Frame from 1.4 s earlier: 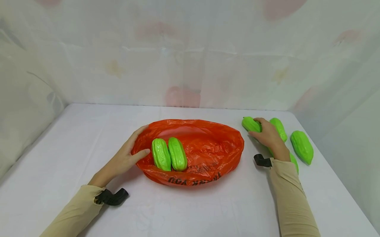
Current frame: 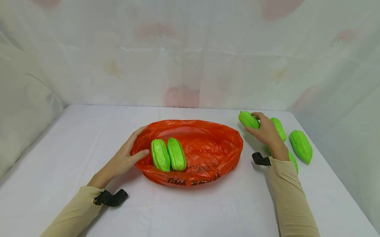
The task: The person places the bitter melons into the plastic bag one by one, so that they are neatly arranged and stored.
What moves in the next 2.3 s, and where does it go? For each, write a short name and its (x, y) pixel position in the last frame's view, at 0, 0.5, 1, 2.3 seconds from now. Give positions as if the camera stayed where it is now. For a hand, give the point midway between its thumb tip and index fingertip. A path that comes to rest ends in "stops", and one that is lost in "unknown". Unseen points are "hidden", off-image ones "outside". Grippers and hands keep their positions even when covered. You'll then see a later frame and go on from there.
green bitter melon: (251, 122) (250, 119) (247, 116) (237, 115)
right hand: (245, 121) (245, 118) (243, 114) (232, 112)

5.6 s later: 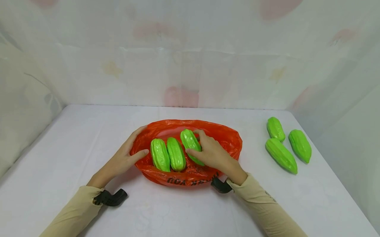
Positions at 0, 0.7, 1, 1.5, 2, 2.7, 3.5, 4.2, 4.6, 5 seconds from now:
right hand: (185, 141) (185, 145) (185, 146) (185, 145) (189, 141) (203, 137) (217, 136) (235, 137) (244, 139) (250, 143)

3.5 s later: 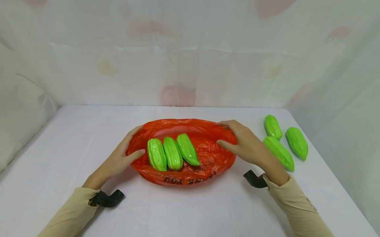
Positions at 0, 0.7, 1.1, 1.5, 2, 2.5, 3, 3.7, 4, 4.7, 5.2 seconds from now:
green bitter melon: (279, 153) (279, 153) (279, 153) (279, 153) (279, 153) (279, 153) (277, 153) (274, 152) (273, 152) (272, 150) (269, 149)
right hand: (214, 134) (231, 136) (241, 138) (247, 141) (256, 140) (260, 142) (266, 143) (264, 146) (263, 145) (261, 144) (258, 142)

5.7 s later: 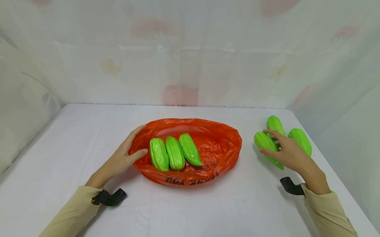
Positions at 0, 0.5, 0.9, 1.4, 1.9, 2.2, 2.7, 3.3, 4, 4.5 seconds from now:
green bitter melon: (269, 149) (265, 148) (262, 147) (256, 143) (249, 138) (242, 136) (229, 134) (215, 136) (205, 135) (204, 142)
right hand: (259, 141) (256, 139) (254, 138) (247, 134) (241, 130) (234, 128) (219, 127) (204, 130) (197, 129) (195, 135)

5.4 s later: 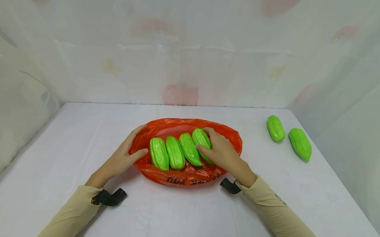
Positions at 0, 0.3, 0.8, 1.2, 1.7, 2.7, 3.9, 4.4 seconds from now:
right hand: (196, 139) (197, 140) (198, 142) (199, 141) (202, 137) (214, 128) (247, 116) (259, 117)

